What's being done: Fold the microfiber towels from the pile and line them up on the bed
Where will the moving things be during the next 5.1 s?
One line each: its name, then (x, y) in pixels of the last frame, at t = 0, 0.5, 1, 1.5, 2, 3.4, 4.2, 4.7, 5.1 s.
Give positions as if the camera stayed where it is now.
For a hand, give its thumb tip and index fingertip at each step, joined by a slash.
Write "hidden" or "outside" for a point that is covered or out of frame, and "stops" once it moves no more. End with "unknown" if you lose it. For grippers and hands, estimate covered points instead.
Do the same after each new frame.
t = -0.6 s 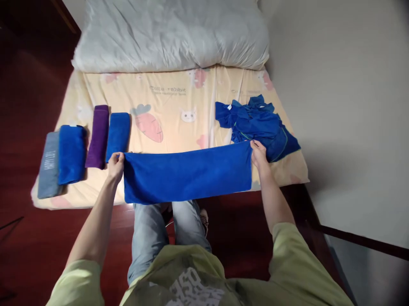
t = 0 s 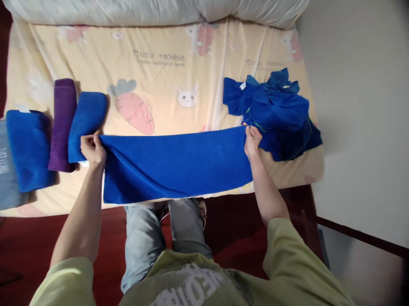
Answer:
left hand: (95, 137)/(96, 136) (96, 134)/(97, 132) (125, 146)/(119, 133) (151, 154)/(143, 139) (129, 144)/(118, 131) (124, 182)/(110, 169) (155, 151)/(157, 147) (186, 132)/(183, 130) (187, 135)/(181, 133)
right hand: (246, 126)/(244, 126) (247, 124)/(247, 124) (246, 121)/(246, 118) (192, 149)/(192, 137) (235, 133)/(240, 123) (239, 165)/(245, 154) (200, 209)/(197, 201) (191, 197)/(189, 194) (191, 191)/(189, 193)

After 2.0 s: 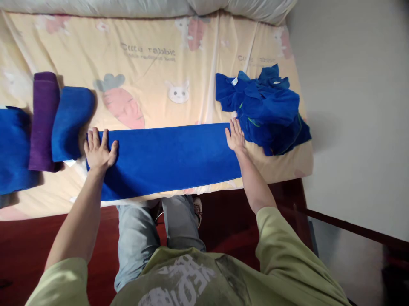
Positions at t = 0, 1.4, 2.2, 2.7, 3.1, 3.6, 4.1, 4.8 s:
blue microfiber towel: (169, 160) (170, 159) (170, 160) (170, 160) (170, 158) (171, 157) (171, 159) (181, 217)
left hand: (118, 141)/(106, 128) (114, 181)/(99, 168) (145, 148)/(147, 144) (178, 129)/(175, 127) (179, 132)/(173, 130) (178, 123)/(176, 125) (179, 121)/(177, 121) unknown
right hand: (227, 129)/(232, 120) (231, 162)/(237, 150) (192, 206)/(190, 198) (183, 194)/(181, 191) (183, 188)/(182, 191) (183, 190)/(181, 191) (183, 192)/(180, 195) (330, 223)/(284, 208)

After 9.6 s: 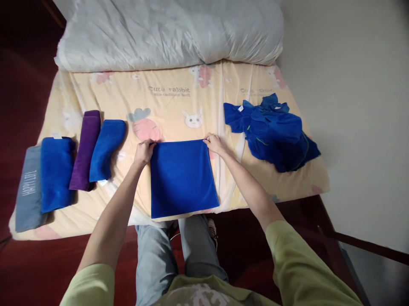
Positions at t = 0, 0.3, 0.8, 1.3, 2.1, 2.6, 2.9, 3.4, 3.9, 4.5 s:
left hand: (156, 144)/(156, 144) (160, 147)/(159, 144) (163, 142)/(162, 135) (178, 166)/(175, 152) (162, 213)/(168, 200) (155, 221)/(165, 209) (152, 219)/(160, 210) (152, 208)/(152, 205) (151, 207)/(150, 203) (155, 212)/(151, 202)
right hand: (204, 141)/(203, 140) (203, 142)/(203, 140) (198, 141)/(196, 134) (187, 162)/(188, 148) (211, 207)/(204, 198) (218, 210)/(207, 203) (220, 206)/(211, 201) (217, 197)/(216, 196) (218, 196)/(218, 192) (220, 198)/(221, 191)

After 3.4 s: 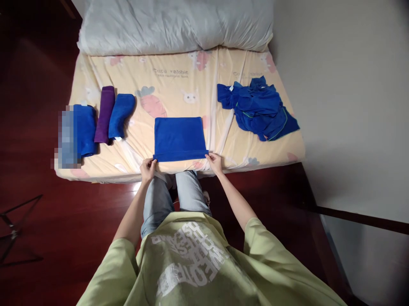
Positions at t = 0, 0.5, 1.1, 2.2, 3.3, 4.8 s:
blue microfiber towel: (180, 139) (181, 140) (180, 140) (180, 151) (180, 146) (180, 145)
left hand: (155, 160)/(155, 160) (154, 158)/(153, 158) (157, 161)/(154, 155) (157, 175)/(166, 166) (156, 159)/(154, 158) (161, 165)/(165, 154)
right hand: (206, 154)/(206, 156) (206, 153)/(207, 153) (207, 154)/(209, 151) (208, 168)/(199, 162) (206, 156)/(207, 159) (203, 161)/(198, 151)

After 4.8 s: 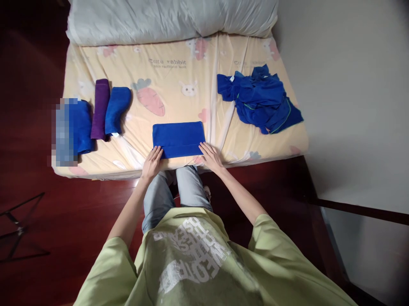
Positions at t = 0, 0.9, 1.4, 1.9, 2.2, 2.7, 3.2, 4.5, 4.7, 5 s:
blue microfiber towel: (179, 140) (181, 146) (180, 145) (180, 146) (180, 146) (180, 145) (181, 154) (180, 146) stops
left hand: (161, 161)/(164, 149) (155, 164)/(159, 154) (155, 152)/(152, 149) (156, 155)/(152, 153) (157, 157)/(153, 149) (160, 157)/(164, 147) (157, 168)/(165, 157) (156, 147)/(153, 145) (156, 147)/(152, 144) (164, 154)/(163, 146)
right hand: (203, 156)/(197, 146) (207, 156)/(203, 150) (205, 145)/(206, 149) (205, 147)/(206, 150) (206, 148)/(206, 143) (204, 152)/(197, 143) (208, 161)/(199, 153) (201, 142)/(204, 143) (201, 141)/(204, 141) (203, 144)/(205, 149)

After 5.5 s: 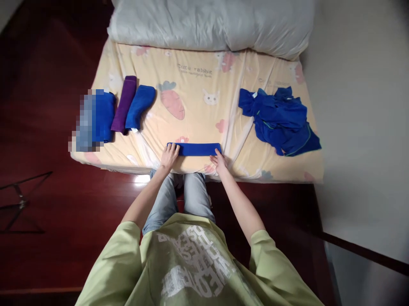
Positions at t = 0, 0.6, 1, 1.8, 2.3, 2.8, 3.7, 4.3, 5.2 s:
blue microfiber towel: (195, 150) (144, 120) (134, 123) (146, 114) stops
blue microfiber towel: hidden hidden hidden (280, 119) (280, 119) (280, 119) (279, 130) (198, 192) (175, 180)
left hand: (177, 152)/(179, 148) (151, 144)/(144, 144) (143, 142)/(137, 142) (165, 194)/(167, 195) (171, 178)/(170, 172) (173, 178)/(173, 174) (180, 186)/(183, 183) (175, 183)/(183, 178) (124, 172)/(130, 159)
right hand: (215, 146)/(216, 153) (121, 106)/(124, 98) (103, 107)/(108, 102) (207, 163)/(206, 164) (244, 139)/(243, 135) (272, 120)/(265, 120) (322, 84)/(325, 78) (214, 181)/(213, 177) (223, 176)/(217, 172)

